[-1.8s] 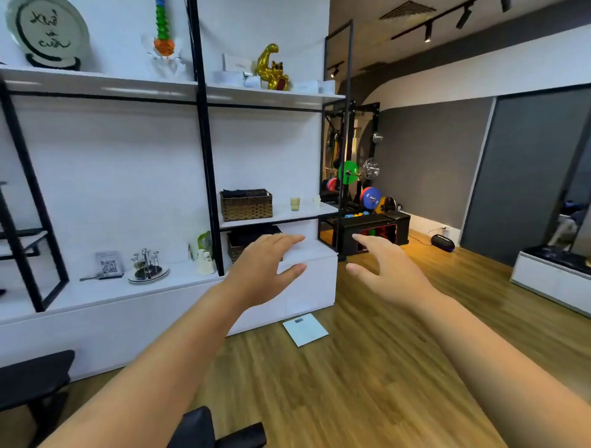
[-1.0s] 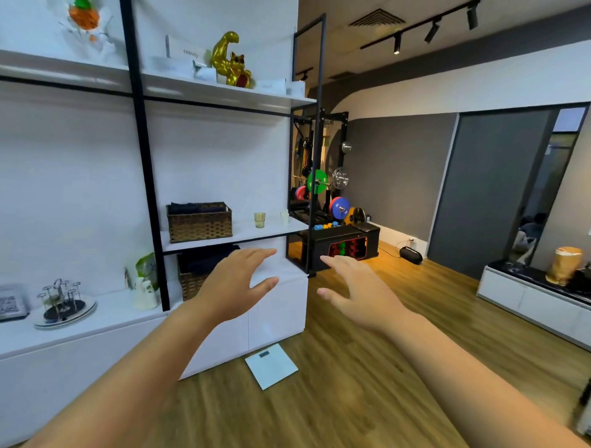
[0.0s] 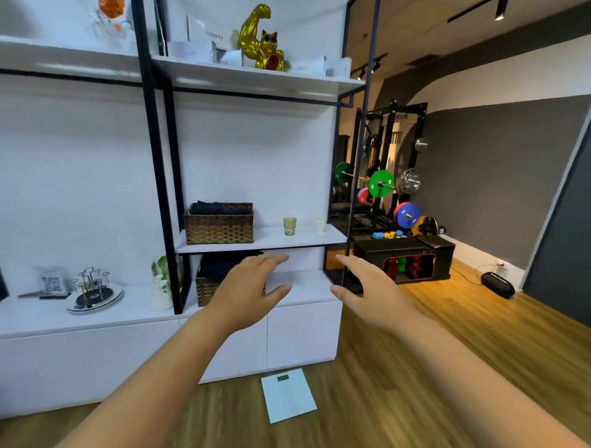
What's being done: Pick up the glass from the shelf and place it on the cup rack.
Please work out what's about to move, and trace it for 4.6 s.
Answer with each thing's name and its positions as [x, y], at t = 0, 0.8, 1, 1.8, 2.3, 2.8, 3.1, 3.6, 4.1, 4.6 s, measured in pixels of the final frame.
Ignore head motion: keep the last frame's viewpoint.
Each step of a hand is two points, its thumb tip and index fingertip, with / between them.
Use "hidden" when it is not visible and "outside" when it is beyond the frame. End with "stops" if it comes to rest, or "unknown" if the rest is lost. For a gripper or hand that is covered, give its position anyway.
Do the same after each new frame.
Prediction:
yellow-tinted ridged glass: [290, 226] [290, 226] [290, 226] [290, 226] [290, 226] [290, 226] [290, 226] [289, 226] [285, 218] [268, 205]
left hand: [288, 283]/[285, 252] [282, 225]/[282, 210] [277, 222]/[277, 210] [274, 206]/[270, 197] [277, 207]/[272, 198] [291, 220]/[277, 209] [295, 222]/[280, 211] [294, 222]/[280, 214] [292, 213]/[274, 205] [279, 199]/[254, 188]
right hand: [332, 285]/[338, 251] [312, 233]/[319, 218] [302, 226]/[309, 213] [294, 209]/[295, 200] [291, 209]/[297, 199] [291, 220]/[301, 209] [293, 221]/[303, 213] [294, 221]/[303, 215] [295, 211]/[295, 210] [282, 195]/[274, 199]

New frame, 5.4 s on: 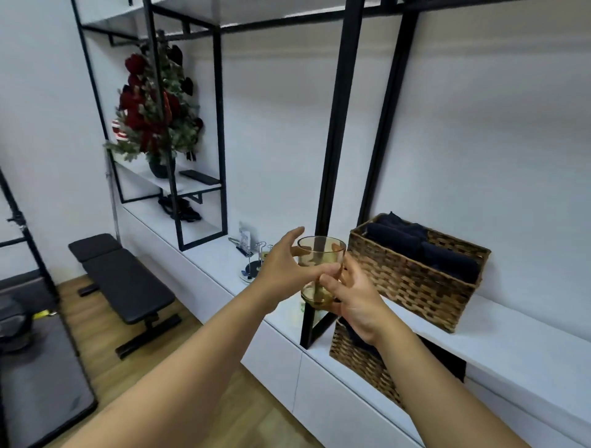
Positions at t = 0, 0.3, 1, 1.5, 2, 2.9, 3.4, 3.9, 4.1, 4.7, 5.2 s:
yellow-tinted ridged glass: [320, 268] [271, 254] [249, 212] [262, 201] [268, 215] [261, 226] [265, 242] [262, 256] [262, 260] [260, 269] [259, 269]
left hand: [341, 271]/[305, 228] [275, 253]/[250, 217] [253, 206]/[231, 185] [258, 196]/[239, 174] [244, 202]/[236, 194] [233, 215]/[235, 211] [246, 232]/[248, 230] [248, 249]/[249, 245] [248, 251]/[249, 247] stops
right hand: [316, 277]/[328, 249] [251, 275]/[268, 242] [258, 213]/[250, 216] [267, 197]/[275, 196] [267, 210]/[283, 206] [251, 220]/[267, 209] [259, 238]/[268, 227] [258, 254]/[263, 243] [257, 257]/[263, 247] [255, 269]/[261, 257] [254, 268]/[260, 256]

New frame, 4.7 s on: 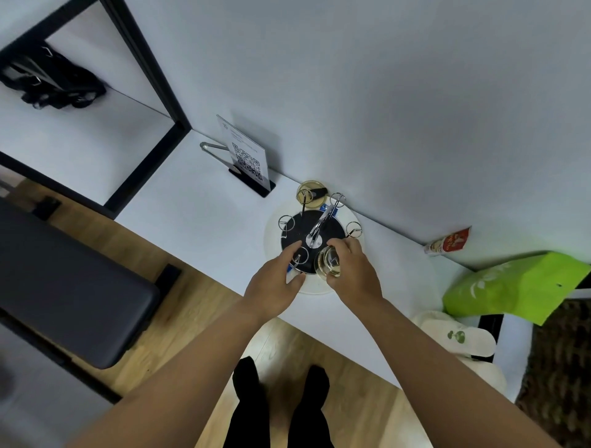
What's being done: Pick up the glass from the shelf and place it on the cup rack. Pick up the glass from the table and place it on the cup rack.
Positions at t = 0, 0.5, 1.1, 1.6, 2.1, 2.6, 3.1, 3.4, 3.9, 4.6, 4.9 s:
left hand: [302, 272]/[298, 240] [301, 272]/[296, 239] [283, 281]/[274, 243] [253, 295]/[241, 244] [224, 399]/[191, 292] unknown
right hand: [325, 282]/[329, 246] [321, 281]/[327, 241] [327, 277]/[334, 234] [338, 292]/[345, 237] outside/[381, 330] unknown

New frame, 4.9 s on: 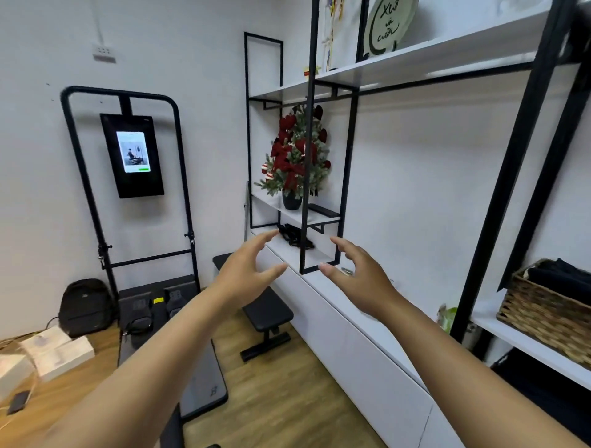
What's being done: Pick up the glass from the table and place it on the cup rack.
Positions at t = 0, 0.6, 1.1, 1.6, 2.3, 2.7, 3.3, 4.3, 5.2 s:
left hand: [286, 262]/[278, 227] outside outside unknown
right hand: [323, 263]/[331, 235] [24, 244]/[65, 199] outside unknown

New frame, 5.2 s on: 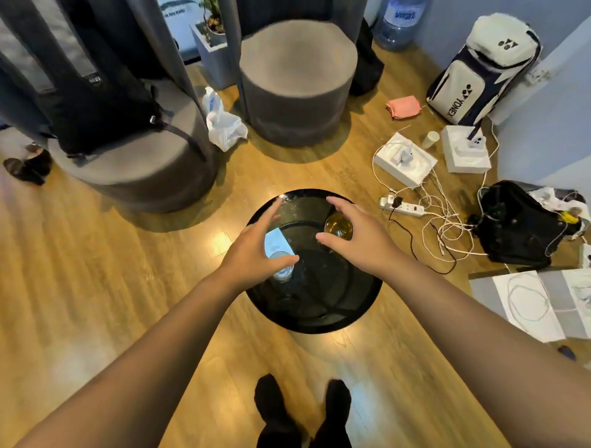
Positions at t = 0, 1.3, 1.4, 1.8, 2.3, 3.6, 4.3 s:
clear glass with cartoon eyes: [282, 267] [284, 264] [284, 264] [287, 274] [317, 287] hidden hidden
left hand: [300, 258]/[280, 198] [294, 278]/[279, 250] [294, 278]/[280, 252] [297, 288]/[285, 256] [337, 313]/[313, 263] unknown
right hand: [319, 234]/[328, 196] [318, 289]/[329, 260] [319, 289]/[329, 261] [315, 300]/[327, 267] [319, 328]/[333, 265] unknown

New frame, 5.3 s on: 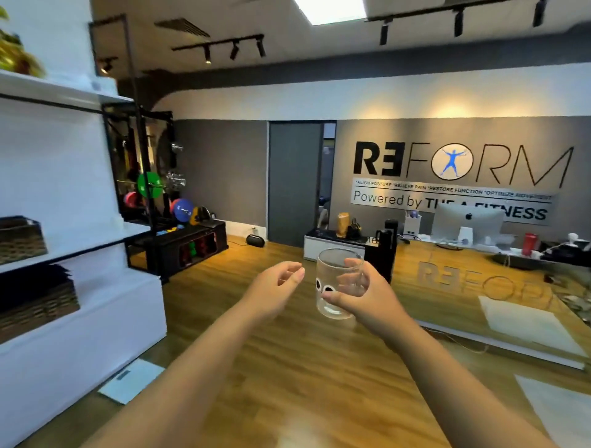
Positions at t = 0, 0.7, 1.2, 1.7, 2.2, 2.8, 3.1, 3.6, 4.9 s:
clear glass with cartoon eyes: [338, 284] [239, 253] [227, 246] [178, 232] [121, 210] [81, 206] [57, 207] outside outside
left hand: [297, 266]/[297, 261] [213, 247]/[211, 244] [203, 246]/[192, 243] [149, 234]/[141, 231] [92, 212]/[86, 208] [60, 204]/[55, 199] [49, 203]/[31, 200] [9, 214]/outside outside
right hand: [318, 295]/[337, 261] [230, 265]/[237, 241] [222, 255]/[220, 233] [174, 237]/[174, 223] [112, 213]/[119, 199] [75, 211]/[76, 199] [55, 213]/[47, 201] [2, 224]/outside outside

